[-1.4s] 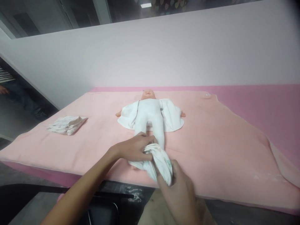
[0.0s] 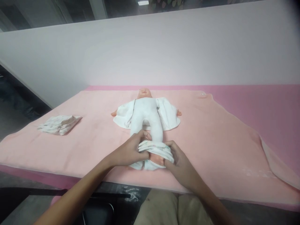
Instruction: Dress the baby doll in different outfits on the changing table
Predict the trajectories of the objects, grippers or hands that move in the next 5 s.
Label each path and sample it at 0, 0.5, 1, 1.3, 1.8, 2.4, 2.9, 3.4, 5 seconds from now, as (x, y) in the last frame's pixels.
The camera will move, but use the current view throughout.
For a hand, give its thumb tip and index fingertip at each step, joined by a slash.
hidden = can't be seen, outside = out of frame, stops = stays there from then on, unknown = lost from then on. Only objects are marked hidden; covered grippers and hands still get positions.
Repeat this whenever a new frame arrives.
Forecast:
white patterned baby pants: (155, 152) (147, 146) (146, 139) (145, 139) (145, 137) (147, 129) (148, 130) (149, 130) (146, 130)
left hand: (150, 155)/(151, 144) (150, 146)/(147, 140) (142, 121)/(142, 124) (138, 125)/(136, 127) (131, 113)/(130, 118) (136, 107)/(134, 109) (135, 107)/(136, 113) (136, 105)/(135, 112) (137, 100)/(135, 104)
right hand: (162, 160)/(160, 151) (164, 145)/(164, 139) (150, 114)/(156, 120) (155, 114)/(158, 122) (150, 115)/(157, 121) (151, 102)/(158, 108) (152, 105)/(156, 112) (153, 103)/(156, 111) (149, 97)/(154, 103)

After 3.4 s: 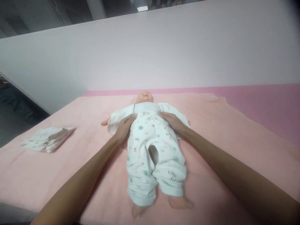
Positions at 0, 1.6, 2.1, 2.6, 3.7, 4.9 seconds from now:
white patterned baby pants: (155, 148) (152, 145) (153, 147) (152, 142) (149, 149) (153, 143)
left hand: (138, 115)/(136, 123) (138, 108)/(137, 113) (136, 112)/(137, 118) (135, 112)/(135, 113) (118, 221)/(118, 209) (158, 197)/(160, 193)
right hand: (159, 113)/(164, 121) (154, 105)/(160, 111) unknown

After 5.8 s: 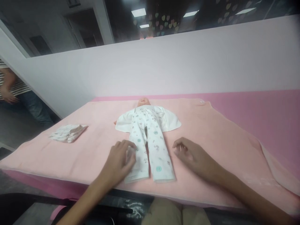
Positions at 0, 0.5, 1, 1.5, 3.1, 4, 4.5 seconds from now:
white patterned baby shirt: (165, 118) (162, 116) (161, 116) (161, 116) (159, 119) (156, 117) (144, 113)
left hand: (134, 156)/(136, 152) (136, 134)/(136, 129) (135, 132)/(134, 135) (134, 135)/(134, 136) (119, 127)/(114, 129) (114, 119)/(115, 123) (143, 123)/(142, 121)
right hand: (177, 151)/(176, 151) (163, 133)/(159, 130) (160, 132)/(160, 135) (162, 131)/(164, 134) (178, 123)/(183, 125) (178, 116)/(181, 120) (144, 124)/(144, 121)

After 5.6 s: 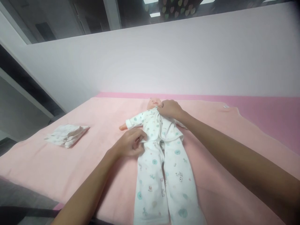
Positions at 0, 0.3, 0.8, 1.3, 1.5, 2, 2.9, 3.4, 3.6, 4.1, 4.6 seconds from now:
white patterned baby shirt: (157, 125) (157, 124) (163, 127) (162, 127) stops
left hand: (139, 146)/(144, 142) (147, 141)/(146, 140) (158, 122)/(158, 121) (161, 123)/(158, 125) stops
right hand: (159, 109)/(162, 111) (159, 130)/(167, 127) (177, 121)/(185, 128) (167, 117)/(172, 128) (160, 116)/(163, 119) (163, 122)/(164, 121) (164, 124)/(163, 122) (162, 123)/(161, 121) (161, 122)/(162, 120) (160, 124)/(163, 123) (160, 123)/(164, 124)

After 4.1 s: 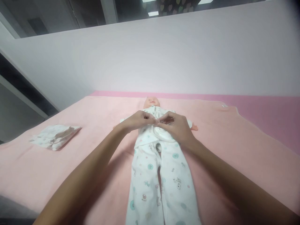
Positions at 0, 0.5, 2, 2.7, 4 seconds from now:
left hand: (158, 124)/(154, 127) (157, 123)/(154, 125) (157, 113)/(153, 117) (157, 113)/(153, 116) (155, 115)/(153, 117)
right hand: (156, 124)/(160, 123) (156, 123)/(161, 124) (158, 111)/(159, 112) (157, 112)/(158, 112) (156, 115)/(157, 114)

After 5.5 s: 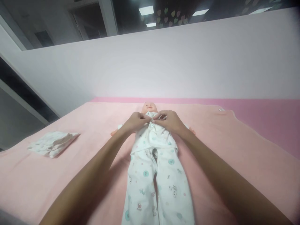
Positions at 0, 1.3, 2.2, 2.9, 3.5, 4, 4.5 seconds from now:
left hand: (152, 121)/(150, 124) (152, 123)/(150, 125) (153, 122)/(149, 126) (151, 125)/(152, 118) (154, 122)/(153, 120) (154, 122)/(153, 121) (154, 122)/(153, 116)
right hand: (153, 122)/(154, 121) (152, 122)/(152, 121) (153, 122)/(154, 119) (154, 120)/(156, 120) (161, 114)/(161, 116) (161, 111)/(161, 114) (159, 113)/(159, 113)

